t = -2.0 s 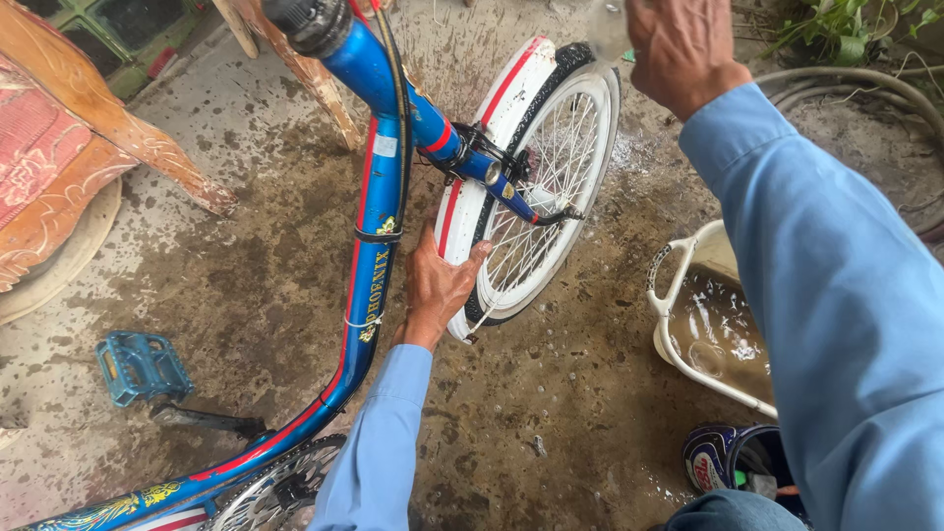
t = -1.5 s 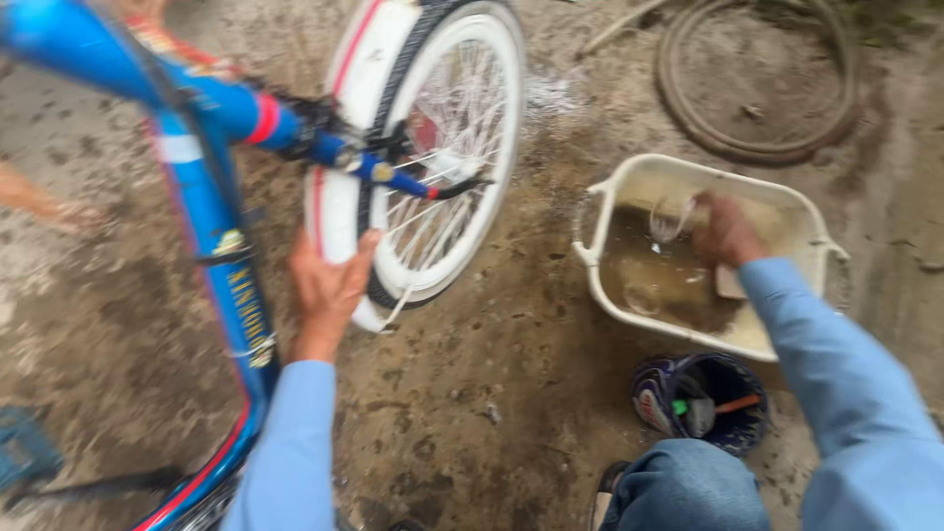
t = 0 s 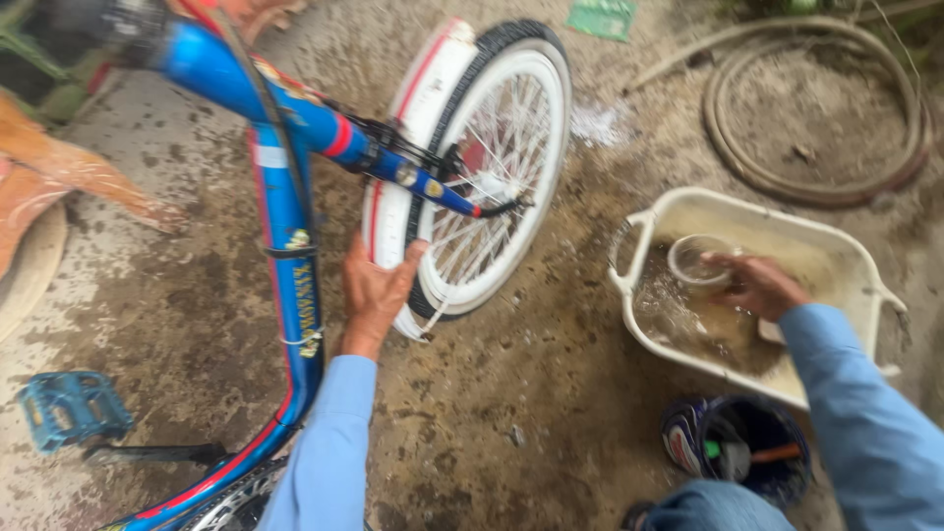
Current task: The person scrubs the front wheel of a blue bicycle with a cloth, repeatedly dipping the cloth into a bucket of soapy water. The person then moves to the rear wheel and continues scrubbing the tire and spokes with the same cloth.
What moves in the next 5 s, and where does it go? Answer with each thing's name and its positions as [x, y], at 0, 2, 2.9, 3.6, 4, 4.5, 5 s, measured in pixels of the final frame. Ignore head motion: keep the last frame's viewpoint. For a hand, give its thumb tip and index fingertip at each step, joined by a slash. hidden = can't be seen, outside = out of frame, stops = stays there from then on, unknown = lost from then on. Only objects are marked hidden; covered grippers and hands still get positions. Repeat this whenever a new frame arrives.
blue bicycle: [291, 251] [304, 242] [290, 247] [300, 245] [304, 243] [305, 239] [268, 247]
large clear plastic cup: [701, 261] [580, 64] [689, 301] [575, 222] [626, 207] [725, 297] [737, 332]
left hand: [425, 243]/[396, 221] [425, 246]/[402, 225] [427, 246]/[405, 229] [427, 250]/[412, 233] [426, 247]/[397, 234] [441, 305]/[424, 304] [446, 306]/[424, 290]
right hand: [702, 280]/[699, 249] [583, 116]/[653, 23] [669, 323]/[697, 281] [556, 240]/[601, 179] [605, 220]/[658, 179] [706, 290]/[763, 289] [736, 439]/[734, 429]

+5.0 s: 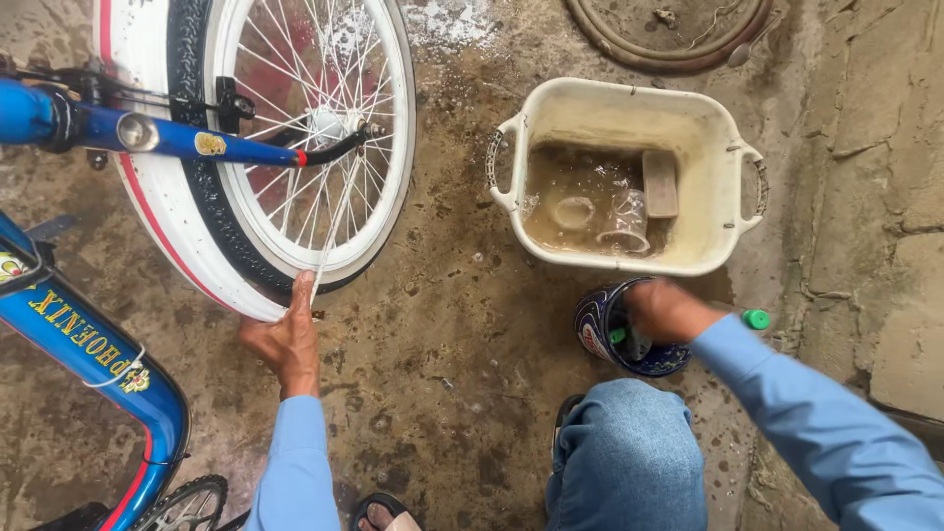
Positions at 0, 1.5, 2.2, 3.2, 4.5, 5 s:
blue bicycle: [18, 274] [27, 281] [31, 278] [90, 227] [85, 234] [28, 269]
small grey scrubbing cloth: hidden [343, 264] [341, 280] hidden hidden [360, 229]
left hand: [307, 278]/[279, 267] [243, 214]/[215, 213] [242, 221]/[213, 217] [256, 222]/[238, 223] [254, 223]/[239, 220] [238, 222]/[211, 217]
right hand: [638, 319]/[636, 310] [354, 268]/[343, 245] [352, 296]/[341, 276] [338, 229]/[338, 205] [282, 248]/[273, 247] [371, 208]/[361, 205]

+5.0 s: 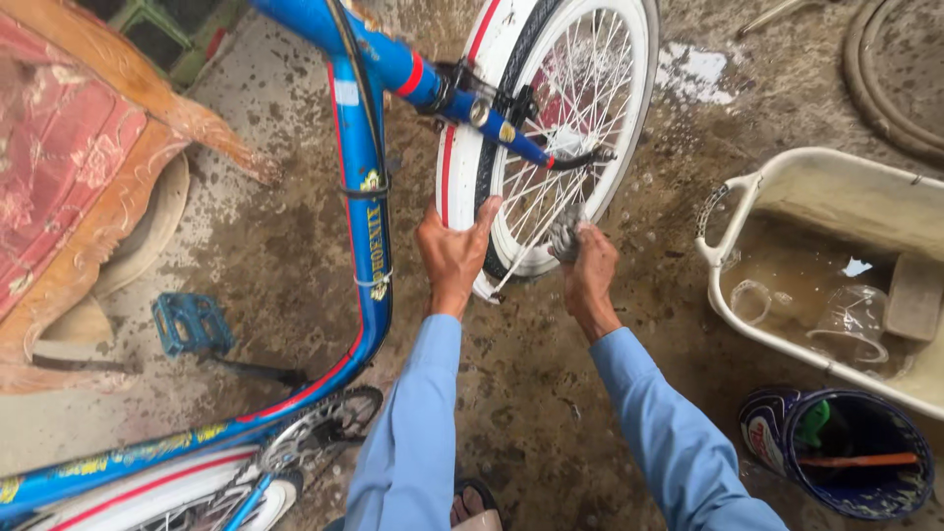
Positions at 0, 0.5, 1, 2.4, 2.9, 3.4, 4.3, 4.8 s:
small grey scrubbing cloth: [565, 239] [526, 259] [569, 195] [569, 238] [573, 242] [562, 243] [556, 258] [559, 247]
right hand: [583, 224]/[573, 219] [531, 251]/[525, 251] [566, 217]/[560, 213] [571, 236]/[576, 229] [568, 248]/[566, 241] [561, 242]/[560, 240] [554, 260]/[551, 253] [556, 249]/[557, 242]

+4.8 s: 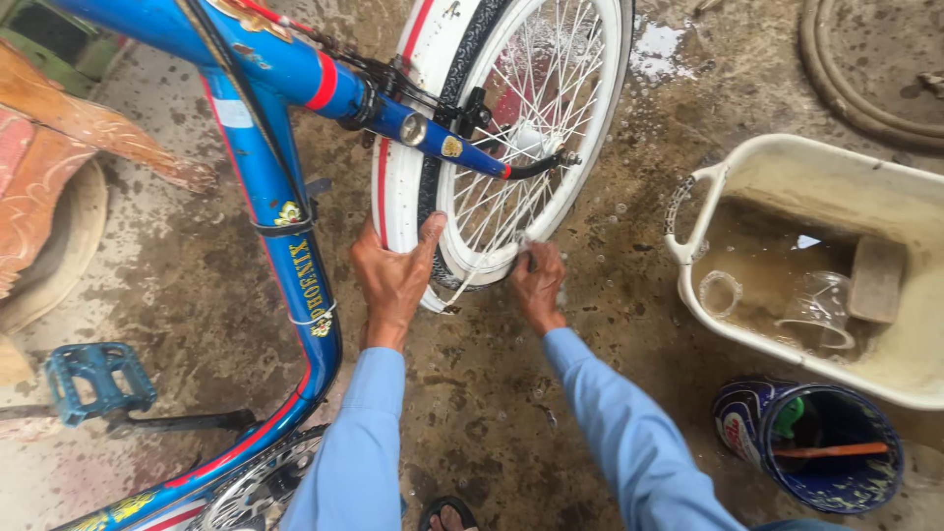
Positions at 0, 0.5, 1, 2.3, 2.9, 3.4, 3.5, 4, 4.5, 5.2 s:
small grey scrubbing cloth: [525, 248] [515, 259] [528, 241] [573, 184] [552, 207] [486, 271] [491, 268] [531, 225] [506, 260] [548, 240]
left hand: [443, 215]/[421, 201] [443, 214]/[419, 200] [442, 215]/[418, 197] [443, 215]/[423, 200] [441, 214]/[417, 199] [443, 215]/[420, 197] [443, 217]/[422, 199] [461, 189]/[367, 127] [459, 132]/[422, 131] [458, 135]/[416, 121]
right hand: [523, 251]/[523, 243] [514, 256]/[515, 252] [526, 249]/[529, 244] [567, 196]/[571, 187] [547, 220]/[547, 211] [477, 281]/[471, 268] [492, 279]/[481, 265] [530, 230]/[539, 219] [510, 257]/[502, 243] [536, 254]/[547, 229]

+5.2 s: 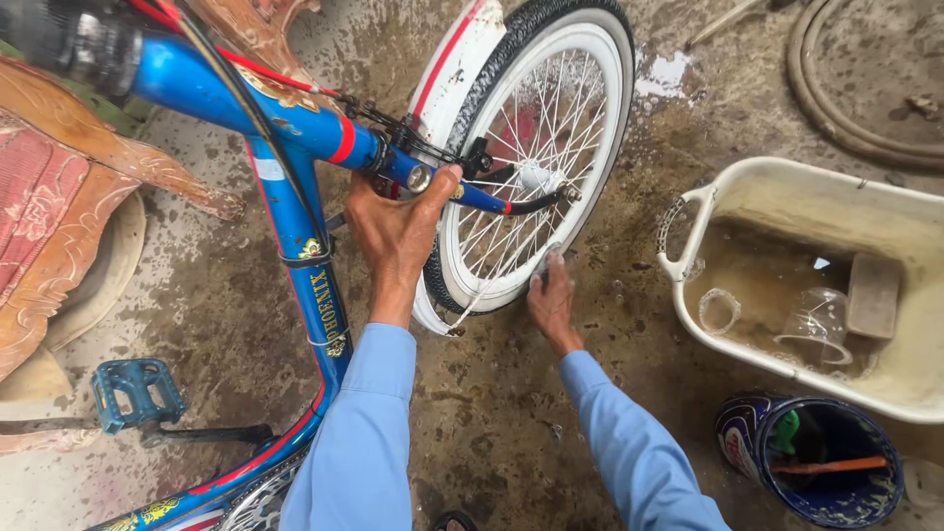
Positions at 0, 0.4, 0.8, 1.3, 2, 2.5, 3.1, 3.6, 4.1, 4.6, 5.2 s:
blue bicycle: [305, 260] [306, 262] [306, 259] [305, 259] [271, 305] [243, 337] stops
small grey scrubbing cloth: [547, 263] [526, 271] [495, 292] [538, 268] [523, 273] [523, 290] [526, 294] [552, 249] [486, 322] [523, 275] [527, 293]
left hand: [449, 168]/[414, 156] [450, 172]/[420, 164] [452, 167]/[420, 163] [453, 169]/[417, 158] [422, 210]/[397, 201] [400, 243]/[382, 236] stops
right hand: [535, 275]/[546, 251] [529, 274]/[534, 251] [499, 304]/[500, 284] [540, 274]/[542, 257] [527, 277]/[525, 259] [522, 297]/[526, 284] [530, 299]/[532, 298] [546, 261]/[553, 243] [486, 335]/[486, 315] [528, 282]/[527, 268] [533, 273]/[524, 269]

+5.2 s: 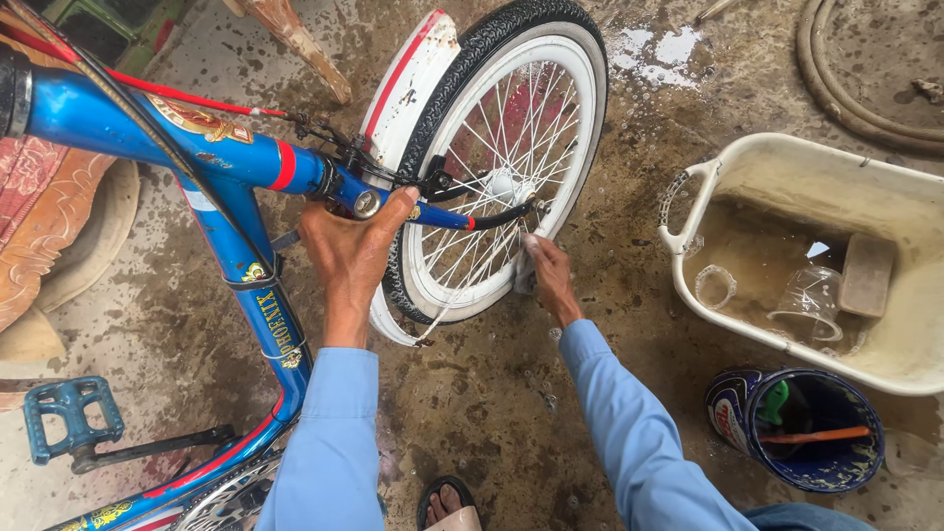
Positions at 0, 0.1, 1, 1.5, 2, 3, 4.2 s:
small grey scrubbing cloth: [527, 267] [525, 267] [530, 264] [518, 272] [516, 269] [550, 247] [526, 278]
right hand: [533, 246]/[524, 243] [529, 241]/[516, 243] [524, 241]/[520, 243] [519, 282]/[517, 265] [516, 276]/[518, 267] [553, 246]/[557, 235] [533, 267]/[543, 260]

